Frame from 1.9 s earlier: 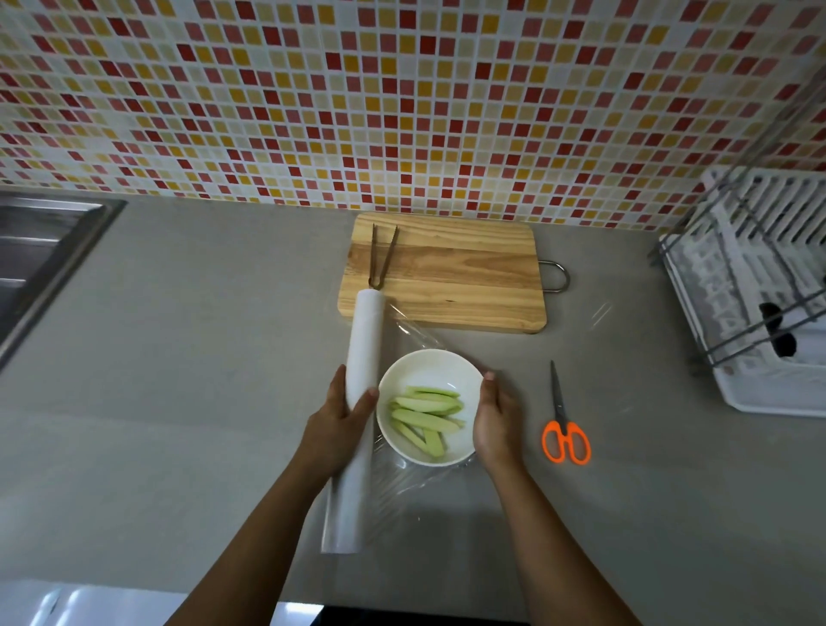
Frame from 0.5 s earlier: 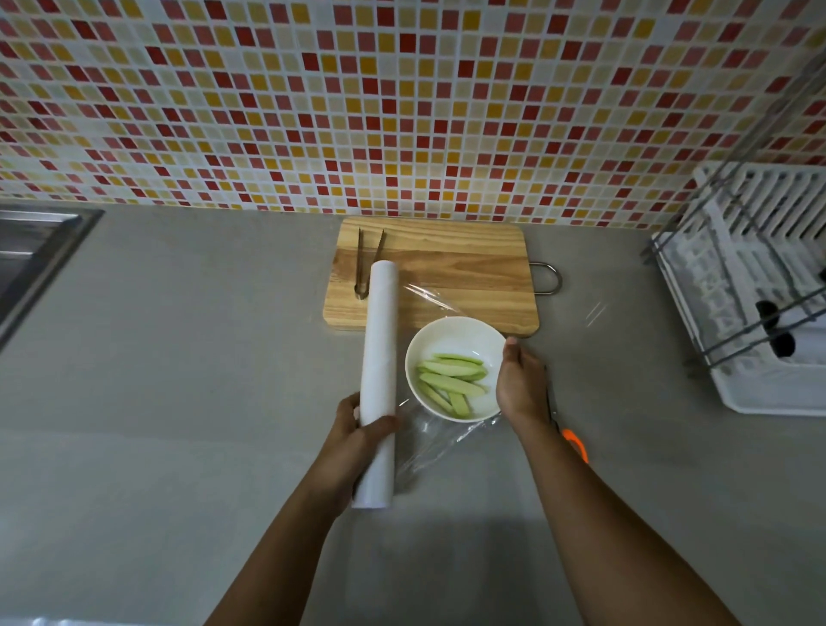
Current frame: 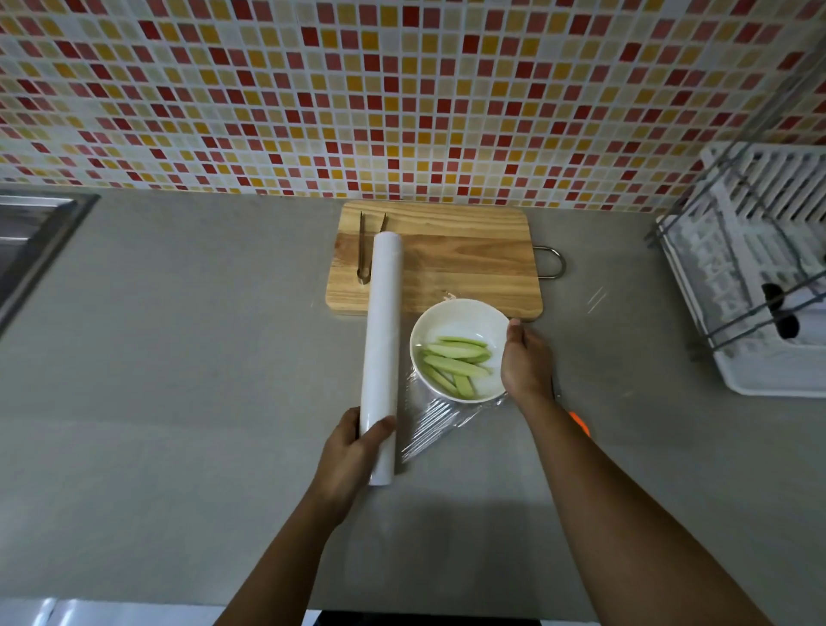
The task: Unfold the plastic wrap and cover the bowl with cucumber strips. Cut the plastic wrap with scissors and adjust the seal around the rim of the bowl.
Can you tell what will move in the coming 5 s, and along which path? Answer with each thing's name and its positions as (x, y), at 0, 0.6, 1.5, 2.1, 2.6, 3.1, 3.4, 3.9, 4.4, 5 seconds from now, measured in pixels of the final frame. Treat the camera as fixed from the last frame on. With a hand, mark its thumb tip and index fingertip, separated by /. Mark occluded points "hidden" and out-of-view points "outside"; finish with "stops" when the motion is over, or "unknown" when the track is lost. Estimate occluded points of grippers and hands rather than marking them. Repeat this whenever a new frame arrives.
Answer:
orange-handled scissors: (567, 408) (564, 408) (561, 409) (564, 414) (505, 410) (435, 494) (418, 565) (401, 545) (393, 532) (392, 509)
left hand: (389, 417)/(384, 413) (382, 409)/(376, 420) (384, 412)/(377, 425) (383, 410)/(379, 425) (382, 411)/(377, 433) (380, 412)/(378, 422) (381, 413)/(380, 419) (379, 413)/(380, 427) (377, 414)/(379, 429) (373, 423)/(375, 443)
right hand: (520, 318)/(503, 332) (519, 313)/(504, 323) (561, 411)/(591, 400) (556, 417)/(574, 429) (492, 430)/(496, 406) (423, 496)/(428, 492) (403, 558)/(408, 575) (380, 536)/(383, 561) (373, 534)/(362, 526) (379, 506)/(377, 533)

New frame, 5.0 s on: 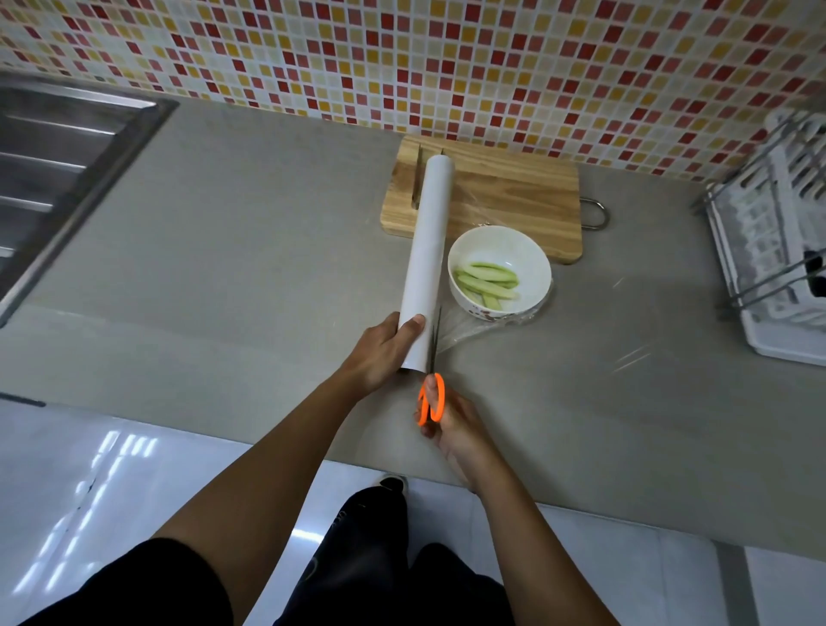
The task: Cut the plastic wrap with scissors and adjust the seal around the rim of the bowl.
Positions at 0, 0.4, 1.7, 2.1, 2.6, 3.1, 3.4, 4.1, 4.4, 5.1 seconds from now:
roll of plastic wrap: (427, 259) (420, 261) (408, 275) (410, 271) (397, 279) (385, 280) (374, 277) (346, 271) (335, 262) (310, 254)
orange-handled scissors: (432, 374) (431, 348) (430, 302) (432, 302) (420, 294) (412, 281) (409, 272) (396, 246) (394, 237) (389, 214)
clear sheet of plastic wrap: (485, 275) (480, 270) (478, 260) (482, 263) (476, 259) (472, 258) (469, 256) (465, 252) stops
left hand: (417, 314)/(415, 337) (411, 315)/(413, 334) (383, 277)/(396, 282) (415, 259)/(412, 270) (403, 268)/(401, 276) (391, 267)/(388, 272) (379, 265)/(378, 270) (350, 262)/(351, 261) (340, 254)/(345, 257) (309, 249)/(321, 253)
right hand: (419, 377)/(411, 405) (418, 350)/(417, 378) (410, 308)/(401, 304) (412, 306)/(406, 309) (405, 290)/(395, 303) (398, 276)/(390, 295) (395, 269)/(392, 293) (384, 240)/(380, 259) (383, 230)/(376, 251) (378, 208)/(368, 228)

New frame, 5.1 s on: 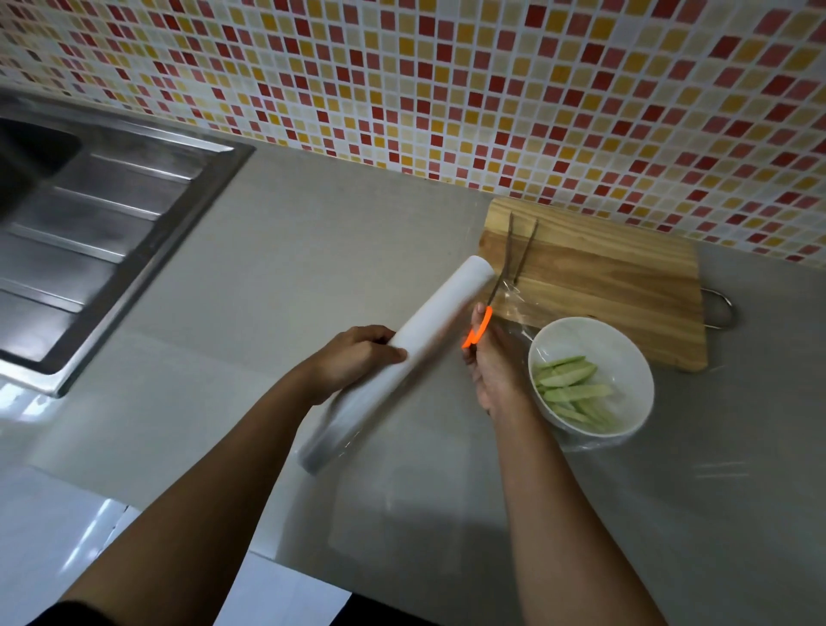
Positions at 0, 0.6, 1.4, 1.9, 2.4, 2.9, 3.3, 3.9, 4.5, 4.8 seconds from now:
roll of plastic wrap: (399, 358) (374, 379) (381, 388) stops
white bowl of cucumber strips: (590, 378) (590, 378) (590, 378) (590, 392) (581, 426) (579, 421) (579, 422) (576, 422) stops
orange-handled scissors: (488, 310) (442, 396) (457, 417) stops
clear sheet of plastic wrap: (583, 378) (583, 378) (583, 378) (609, 394) (613, 425) (610, 422) (609, 421) (604, 419) (597, 421) (595, 423)
left hand: (399, 354)/(408, 351) (368, 362)/(376, 382) (394, 339)/(380, 317) (525, 345)/(557, 373) (564, 362)/(568, 386) (568, 352)/(562, 376) (552, 343)/(553, 368) (550, 338)/(547, 361) (548, 362)/(558, 352) (546, 376)/(571, 367)
right hand: (475, 302)/(464, 327) (435, 400)/(444, 410) (582, 344)/(598, 335) (698, 390)/(651, 394) (689, 365)/(623, 389) (667, 360)/(625, 386) (649, 365)/(643, 378) (667, 361)/(650, 365) (638, 378)/(630, 372) (653, 391)/(651, 370)

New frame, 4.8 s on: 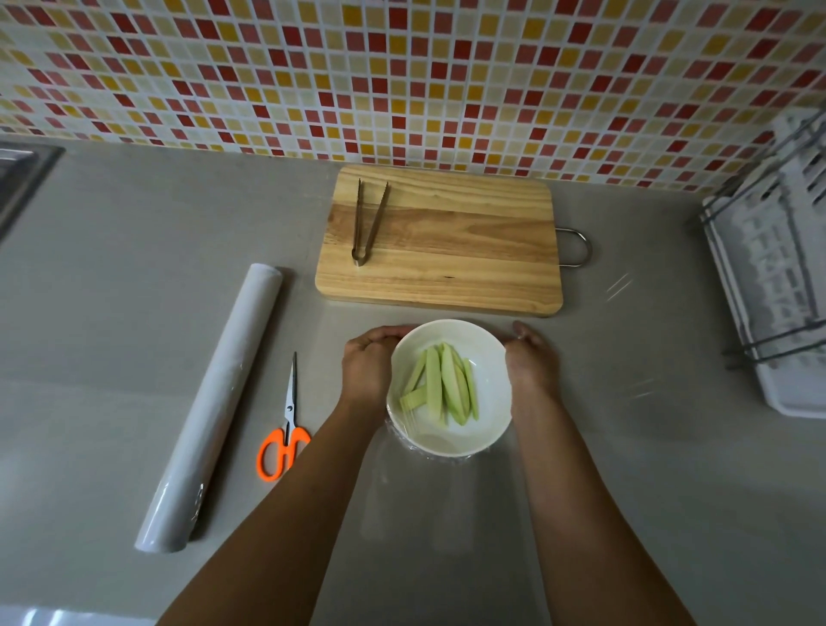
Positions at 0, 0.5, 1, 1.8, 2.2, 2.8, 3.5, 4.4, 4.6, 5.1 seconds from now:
left hand: (399, 349)/(417, 335) (399, 347)/(414, 335) (395, 346)/(416, 333) (398, 347)/(412, 336) (399, 351)/(414, 339) (393, 342)/(408, 332) (421, 342)/(428, 343) (363, 325)/(402, 349) (374, 324)/(409, 352) (413, 336)/(424, 361)
right hand: (511, 342)/(512, 321) (539, 354)/(553, 336) (566, 321)/(528, 299) (552, 333)/(504, 323) (532, 357)/(492, 353) (526, 349)/(487, 374) (488, 329)/(470, 350) (522, 384)/(521, 367) (519, 342)/(496, 351) (493, 332)/(473, 350)

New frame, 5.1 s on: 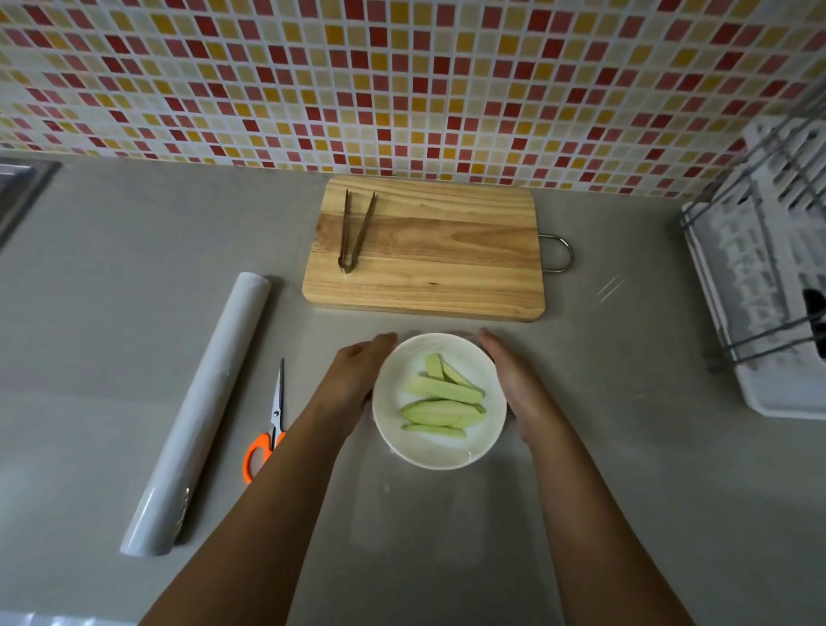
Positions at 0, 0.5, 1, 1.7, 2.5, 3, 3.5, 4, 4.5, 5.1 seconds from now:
left hand: (396, 341)/(407, 365) (393, 323)/(405, 344) (378, 318)/(395, 338) (402, 339)/(416, 333) (387, 329)/(417, 320) (386, 317)/(414, 307) (409, 308)/(446, 331) (399, 308)/(408, 371) (325, 330)/(361, 322) (341, 394)/(332, 362)
right hand: (474, 336)/(456, 354) (472, 325)/(450, 335) (475, 330)/(457, 340) (490, 348)/(485, 334) (483, 323)/(442, 323) (506, 343)/(475, 317) (483, 335)/(448, 344) (474, 335)/(451, 348) (500, 331)/(480, 333) (506, 341)/(483, 341)

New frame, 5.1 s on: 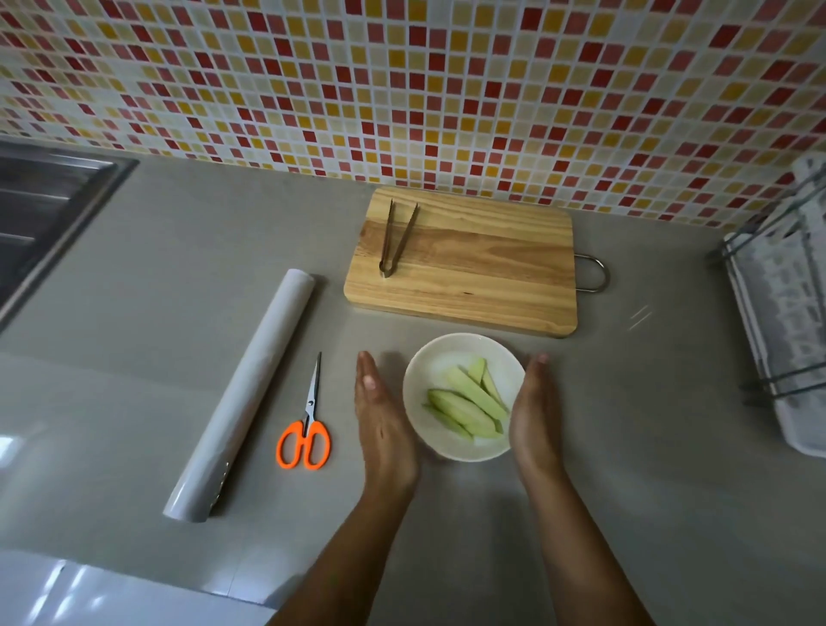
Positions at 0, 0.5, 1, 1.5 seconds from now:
left hand: (378, 386)/(369, 358) (383, 362)/(384, 332) (393, 348)/(427, 338) (387, 401)/(420, 392)
right hand: (538, 352)/(514, 351) (522, 360)/(518, 334) (504, 359)/(478, 359) (519, 347)/(497, 338)

